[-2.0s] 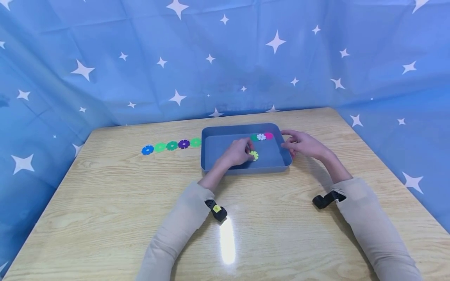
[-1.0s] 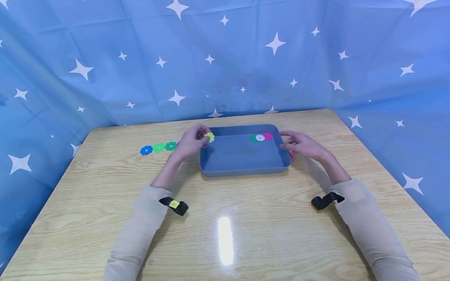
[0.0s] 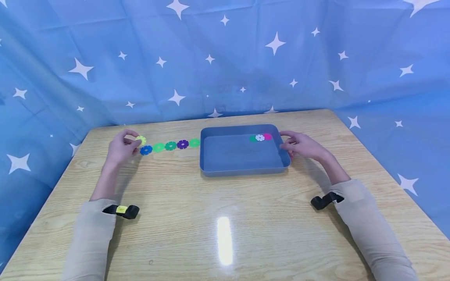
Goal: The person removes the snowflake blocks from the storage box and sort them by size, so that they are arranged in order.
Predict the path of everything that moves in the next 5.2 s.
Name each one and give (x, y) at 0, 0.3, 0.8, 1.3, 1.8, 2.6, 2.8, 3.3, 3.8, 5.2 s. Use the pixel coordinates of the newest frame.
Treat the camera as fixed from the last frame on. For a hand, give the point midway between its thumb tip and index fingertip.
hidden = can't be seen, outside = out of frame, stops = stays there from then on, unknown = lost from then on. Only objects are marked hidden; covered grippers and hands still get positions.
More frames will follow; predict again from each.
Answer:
yellow snowflake block: (141, 141) (131, 149) (135, 151) stops
dark green snowflake block: (253, 139) (253, 139) (253, 139) (253, 139) (253, 139) (253, 139) (253, 139) (253, 139) (253, 139) (242, 139)
left hand: (144, 139) (134, 147) (138, 149) (139, 148) (155, 138) (212, 134) (225, 134) (252, 140) (262, 140) (250, 140)

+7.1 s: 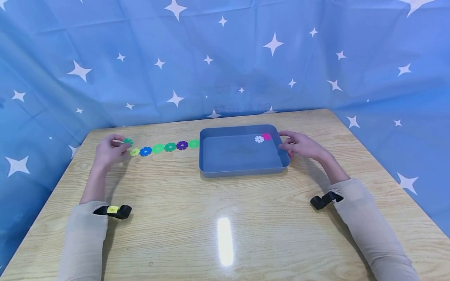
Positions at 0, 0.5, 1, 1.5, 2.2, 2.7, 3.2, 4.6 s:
dark green snowflake block: (127, 143) (121, 150) (125, 152) stops
left hand: (133, 141) (126, 150) (128, 150) (127, 148) (166, 137) (202, 133) (234, 137) (266, 144)

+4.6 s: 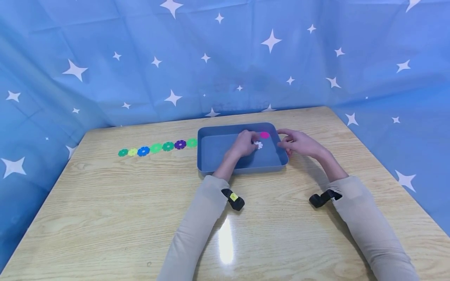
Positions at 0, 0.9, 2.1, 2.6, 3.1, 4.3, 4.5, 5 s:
white snowflake block: (258, 145) (249, 142) (169, 134) (128, 142) (108, 150) (112, 153) stops
left hand: (265, 142) (254, 143) (172, 134) (132, 142) (111, 148) (114, 146) (124, 141) (159, 135)

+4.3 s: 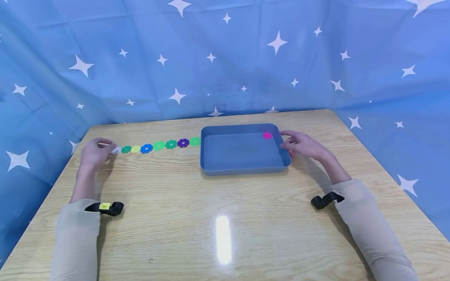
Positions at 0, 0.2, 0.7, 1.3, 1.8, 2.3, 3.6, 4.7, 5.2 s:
pink snowflake block: (267, 136) (267, 136) (267, 136) (267, 136) (267, 136) (267, 136) (267, 143) (245, 136) (220, 131)
left hand: (118, 143) (128, 138) (164, 133) (217, 132) (251, 139) (269, 142) (274, 143) (250, 134) (226, 129)

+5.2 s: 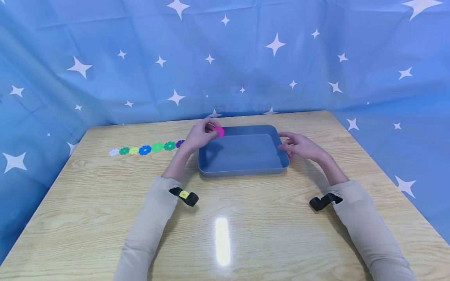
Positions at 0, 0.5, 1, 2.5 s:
pink snowflake block: (219, 133) (194, 130) (161, 132) (104, 152)
left hand: (224, 130) (200, 128) (165, 129) (103, 151)

